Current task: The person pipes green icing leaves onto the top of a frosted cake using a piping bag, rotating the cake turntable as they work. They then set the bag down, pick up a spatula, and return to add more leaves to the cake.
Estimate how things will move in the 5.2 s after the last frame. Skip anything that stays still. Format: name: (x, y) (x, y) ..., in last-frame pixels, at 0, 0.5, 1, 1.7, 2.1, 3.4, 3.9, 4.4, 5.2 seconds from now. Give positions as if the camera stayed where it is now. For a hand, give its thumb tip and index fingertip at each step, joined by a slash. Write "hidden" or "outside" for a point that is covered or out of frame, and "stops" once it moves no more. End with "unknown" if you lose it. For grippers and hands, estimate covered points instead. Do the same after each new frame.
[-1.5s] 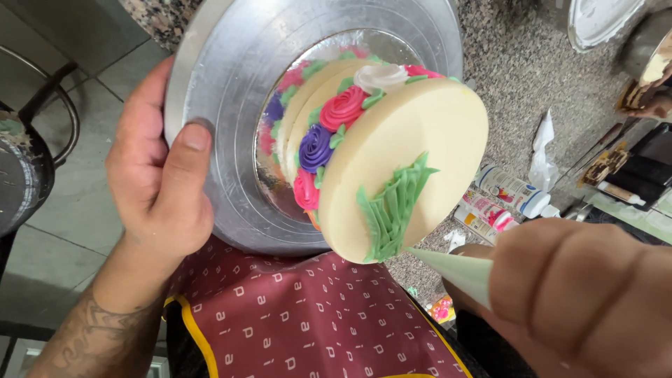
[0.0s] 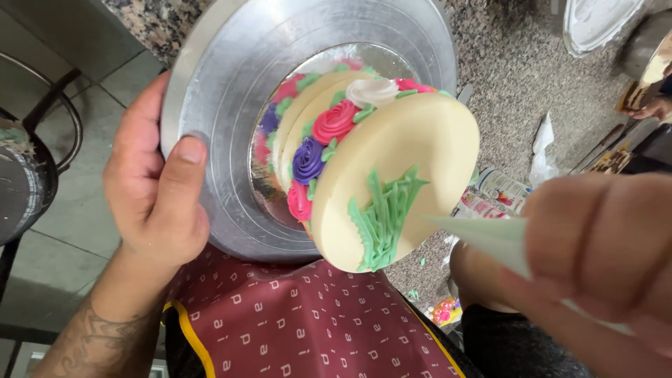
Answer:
round metal cake turntable: (304, 126) (308, 125) (311, 126) (321, 133) (316, 128) (295, 134) (291, 134) (291, 131) (288, 125)
frosted cake with colorful rosettes: (378, 166) (378, 167) (380, 170) (382, 177) (365, 172) (366, 171) (363, 170) stops
small pale green piping bag: (498, 239) (451, 233) (500, 181) (543, 297) (508, 319) (410, 310) (394, 317) (399, 298) (460, 225)
left hand: (190, 143)/(177, 77) (191, 142)/(178, 81) (189, 144)/(176, 79) (189, 147)/(179, 84) (167, 143)/(158, 80) (166, 150)/(151, 85) (158, 152)/(143, 76) (158, 151)/(143, 80) (156, 144)/(144, 78)
right hand: (642, 368)/(660, 377) (662, 339)/(620, 325) (485, 237)/(539, 276) outside outside outside outside outside (476, 301)/(585, 325)

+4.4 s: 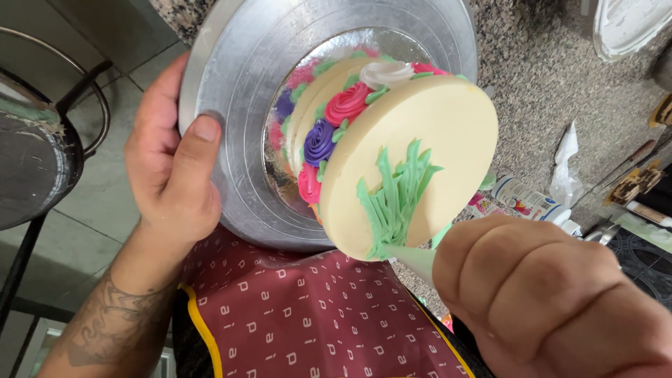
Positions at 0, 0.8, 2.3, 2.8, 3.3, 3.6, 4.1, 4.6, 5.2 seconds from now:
round metal cake turntable: (323, 113) (320, 107) (332, 108) (328, 120) (316, 130) (311, 131) (312, 127) (307, 127) (306, 123)
frosted cake with colorful rosettes: (388, 151) (386, 149) (388, 160) (388, 162) (381, 168) (378, 169) (380, 168) (376, 165) (373, 163)
small pale green piping bag: (420, 261) (479, 202) (492, 210) (444, 290) (413, 301) (401, 293) (474, 249) (402, 272) (485, 253)
left hand: (207, 122)/(196, 59) (206, 116)/(197, 57) (213, 113)/(208, 53) (205, 120)/(196, 60) (202, 130)/(190, 61) stops
right hand: (640, 372)/(553, 360) (490, 272)/(592, 292) (657, 314)/(624, 310) outside outside outside (447, 317)/(563, 330) outside/(533, 375) outside/(571, 355)

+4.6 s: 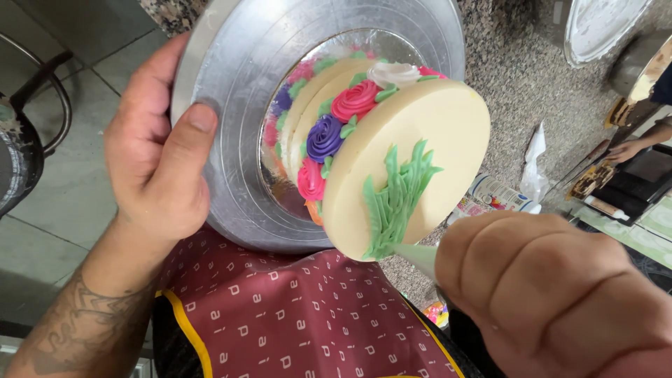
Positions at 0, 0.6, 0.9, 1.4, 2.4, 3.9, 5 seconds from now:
frosted cake with colorful rosettes: (385, 153) (382, 153) (376, 153) (374, 156) (362, 158) (373, 160) (384, 162)
small pale green piping bag: (423, 258) (505, 238) (454, 259) (465, 237) (463, 270) (435, 308) (391, 263)
left hand: (203, 111)/(189, 39) (200, 109)/(191, 39) (201, 106)/(191, 40) (204, 102)/(195, 38) (197, 98)/(193, 35) (194, 112)/(182, 40) (197, 119)/(187, 45)
right hand: (626, 369)/(561, 355) (660, 355)/(594, 335) outside/(600, 344) outside/(610, 323) outside/(604, 355) outside outside

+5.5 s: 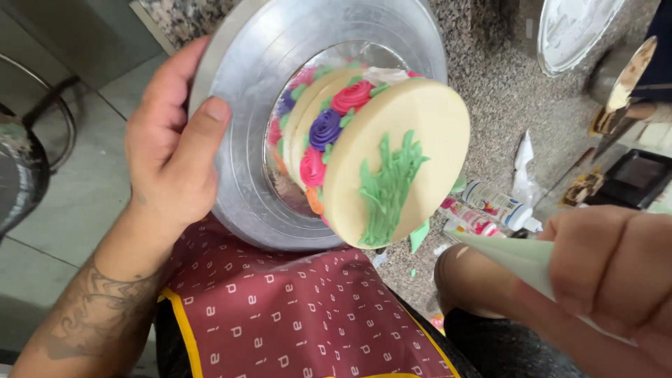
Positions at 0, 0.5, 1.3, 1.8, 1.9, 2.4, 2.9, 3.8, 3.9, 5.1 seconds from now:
round metal cake turntable: (317, 121) (337, 120) (330, 116) (334, 122) (331, 120) (342, 126) (529, 252) stops
frosted cake with colorful rosettes: (378, 153) (384, 149) (380, 153) (382, 160) (381, 158) (387, 161) (519, 248) stops
small pale green piping bag: (438, 231) (480, 252) (439, 234) (507, 223) (509, 237) (514, 298) (488, 303) (442, 296) (435, 292) outside
left hand: (220, 103)/(212, 44) (219, 97)/(211, 49) (221, 96)/(212, 37) (220, 101)/(213, 46) (219, 101)/(212, 47) (211, 101)/(202, 47) (151, 154)/(180, 121) (137, 217)/(120, 213) (151, 197)/(132, 179) unknown

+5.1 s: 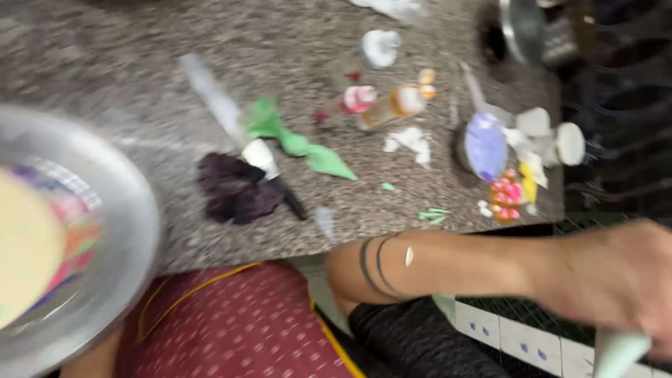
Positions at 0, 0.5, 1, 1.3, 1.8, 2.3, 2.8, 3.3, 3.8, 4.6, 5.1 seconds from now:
round metal cake turntable: (32, 242) (32, 242) (32, 242) (32, 242) (32, 242) (32, 242) (32, 242) (32, 242) (32, 242) (102, 233) (97, 200)
frosted cake with colorful rosettes: (26, 247) (26, 247) (26, 247) (26, 247) (26, 247) (26, 247) (26, 247) (26, 247) (26, 247) (105, 215) (85, 182)
small pale green piping bag: (620, 352) (484, 261) (407, 210) (379, 192) (350, 197) (320, 210) (342, 212) (324, 214) (329, 201) (294, 198) (257, 180)
right hand: outside/(582, 153) outside (588, 174)/(575, 192) (444, 155)/(436, 173) (380, 158)/(367, 171) (359, 163)/(343, 157) (395, 164)/(365, 191) (371, 151)/(352, 206) (367, 148)/(350, 195) (256, 182)/(251, 175) (210, 182)/(204, 140)

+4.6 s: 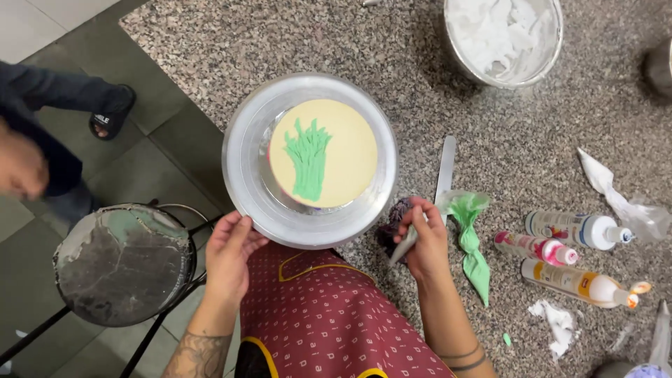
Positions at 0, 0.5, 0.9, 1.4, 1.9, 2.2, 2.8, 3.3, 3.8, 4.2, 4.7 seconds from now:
round metal cake turntable: (310, 162) (317, 142) (312, 120) (308, 122) (274, 123) (282, 120) (282, 120) (282, 120) (282, 120) (282, 120) (324, 174)
frosted cake with colorful rosettes: (323, 153) (323, 127) (321, 101) (319, 107) (260, 106) (256, 106) (256, 106) (256, 106) (256, 106) (256, 106) (337, 179)
small pale green piping bag: (405, 244) (390, 209) (386, 206) (409, 216) (380, 217) (363, 254) (472, 295) (472, 295) (472, 295) hidden hidden
small translucent plastic scraper: (440, 301) (440, 301) (440, 301) (440, 301) (440, 301) (440, 301) (440, 301) (489, 351) (515, 337) (502, 277) (422, 210)
left hand: (247, 222)/(249, 215) (281, 202)/(277, 190) (282, 190)/(281, 181) (265, 191)/(270, 184) (267, 225)/(273, 214) (270, 236)/(263, 250) (446, 319)/(446, 306) (466, 333)/(465, 321) (527, 351)/(520, 334) (374, 305)/(377, 301) (256, 251)/(299, 245)
right hand: (417, 207)/(413, 200) (390, 183)/(406, 156) (399, 178)/(404, 163) (404, 205)/(416, 190) (406, 218)/(430, 197) (417, 270)/(428, 250) (518, 349)/(539, 340) (497, 371)/(507, 359) (522, 348)/(516, 336) (494, 284)/(496, 278) (427, 221)/(435, 215)

